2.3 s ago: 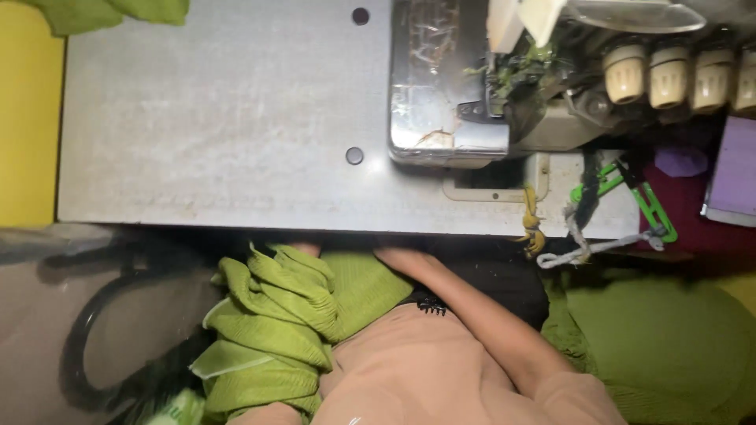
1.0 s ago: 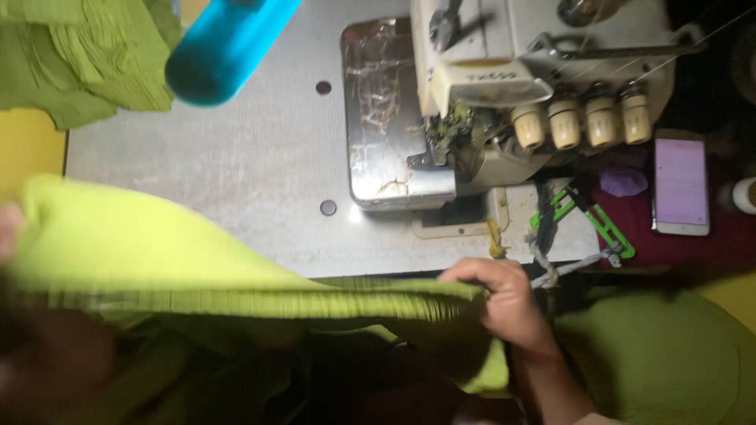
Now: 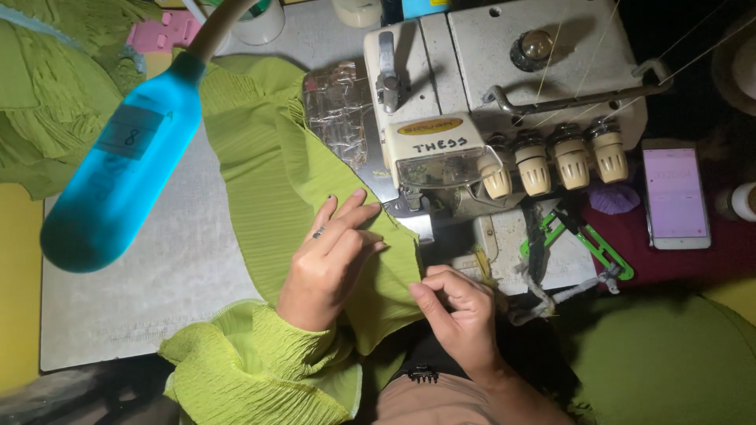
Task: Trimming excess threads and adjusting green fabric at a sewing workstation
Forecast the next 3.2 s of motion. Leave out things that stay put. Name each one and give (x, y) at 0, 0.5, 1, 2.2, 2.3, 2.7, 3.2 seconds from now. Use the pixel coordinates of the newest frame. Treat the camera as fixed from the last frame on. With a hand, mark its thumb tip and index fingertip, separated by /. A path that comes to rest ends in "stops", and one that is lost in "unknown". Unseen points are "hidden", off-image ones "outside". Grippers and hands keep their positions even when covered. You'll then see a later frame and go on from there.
green crinkled fabric garment: (301, 195) (306, 182) (328, 174) (340, 218) (341, 218) (325, 205) (303, 188)
left hand: (376, 245)/(374, 248) (389, 203)/(373, 202) (341, 209)/(339, 197) (424, 357)/(430, 344) (424, 359)/(429, 346) (391, 321)/(380, 261) (384, 263)/(388, 242)
right hand: (415, 285)/(422, 295) (424, 256)/(448, 246) (408, 283)/(435, 252) (447, 349)/(430, 311) (450, 348)/(434, 310) (434, 364)/(450, 346) (410, 314)/(417, 283)

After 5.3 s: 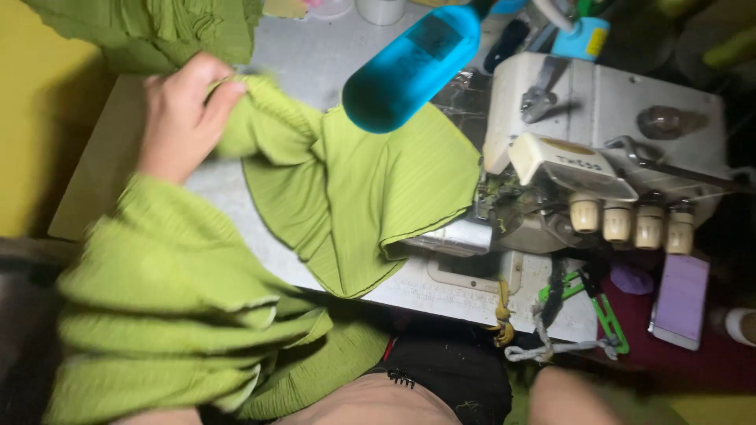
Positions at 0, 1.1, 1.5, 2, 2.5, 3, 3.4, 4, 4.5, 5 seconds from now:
green crinkled fabric garment: (354, 189) (384, 200) (433, 204) (429, 221) (429, 224) (412, 173) (425, 179) (417, 202) (422, 208) (424, 191)
left hand: (242, 78)/(233, 86) (345, 134)/(332, 71) (433, 120)/(444, 104) (481, 216)/(459, 205) (487, 196)/(469, 199) (486, 228)/(491, 184) (475, 213)/(486, 177) (442, 343)/(445, 334) (449, 381)/(458, 371) (462, 326)/(466, 273)

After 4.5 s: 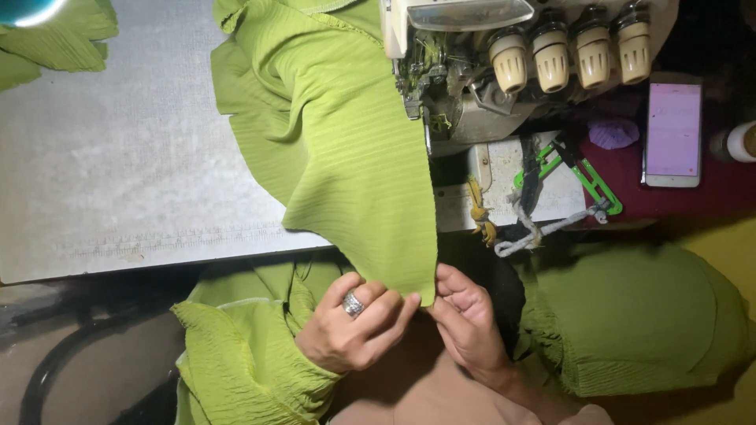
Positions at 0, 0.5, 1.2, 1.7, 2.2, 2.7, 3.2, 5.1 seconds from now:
green crinkled fabric garment: (337, 136) (323, 115) (302, 62) (287, 12) (298, 63) (308, 142) (213, 200) (246, 144)
green-handled thread snips: (592, 182) (592, 182) (592, 182) (592, 182) (573, 176) (588, 202) (235, 250) (602, 159)
left hand: (409, 310)/(416, 297) (383, 255)/(381, 194) (397, 165)/(395, 150) (391, 117)/(369, 90) (317, 74)/(282, 35) (267, 97)/(267, 40) (129, 221)/(102, 229) outside
right hand: (425, 296)/(417, 265) (421, 309)/(442, 285) (406, 228)/(405, 195) (418, 158)/(404, 132) (554, 168)/(565, 149) (565, 211)/(593, 178) (246, 258)/(227, 224) (337, 274)/(335, 227)

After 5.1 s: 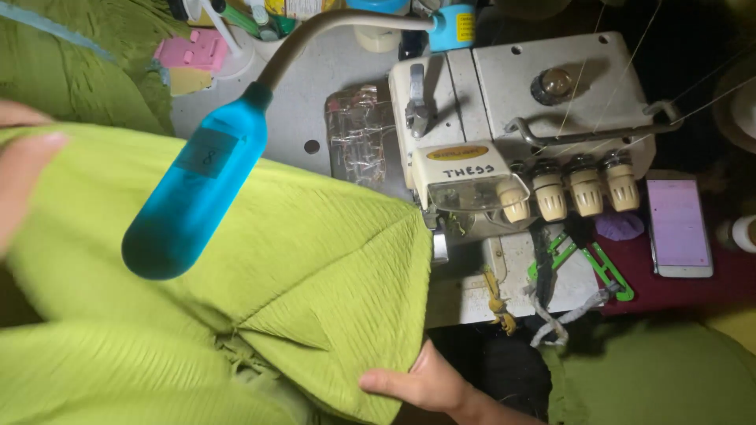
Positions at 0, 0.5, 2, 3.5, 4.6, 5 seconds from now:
green crinkled fabric garment: (283, 260) (310, 243) (348, 294) (321, 301) (331, 276) (320, 271)
left hand: (55, 131)/(51, 130) (390, 270)/(418, 228) (234, 342)/(217, 305) (146, 349)/(28, 370) (234, 327)/(232, 313) (217, 333)/(148, 317)
right hand: (361, 379)/(359, 327) (422, 334)/(470, 289) (399, 329)/(391, 314) (400, 356)/(393, 326) (394, 323)/(385, 309) (397, 317)/(387, 302)

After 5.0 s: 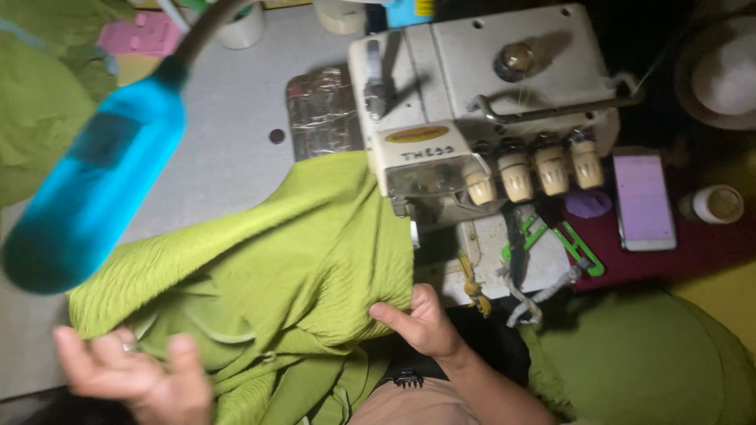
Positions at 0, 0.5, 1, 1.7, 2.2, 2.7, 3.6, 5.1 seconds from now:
green crinkled fabric garment: (289, 266) (298, 244) (293, 256) (285, 244) (253, 276) (273, 291) (261, 266) (263, 267)
left hand: (181, 338)/(98, 329) (275, 326)/(265, 314) (236, 289)/(252, 284) (209, 276)/(190, 234) (114, 321)/(121, 364) unknown
right hand: (373, 308)/(361, 293) (376, 294)/(372, 285) (370, 308)/(366, 297) (361, 303)/(372, 319) (356, 327)/(348, 312) (368, 368)/(358, 333) (372, 343)/(363, 338) (375, 310)/(377, 309)

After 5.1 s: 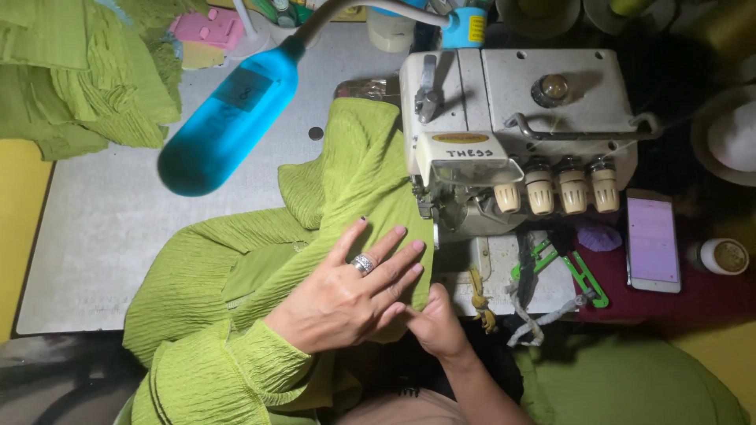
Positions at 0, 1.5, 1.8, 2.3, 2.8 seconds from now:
green crinkled fabric garment: (301, 242) (329, 221) (321, 242) (316, 231) (305, 225)
left hand: (408, 306)/(420, 267) (369, 281)/(369, 248) (293, 293)/(268, 249) (405, 287)/(422, 250) (408, 237)/(406, 194)
right hand: (393, 301)/(394, 301) (385, 328)/(375, 293) (378, 316)/(392, 320) (389, 306)/(411, 331) (407, 291)/(398, 285)

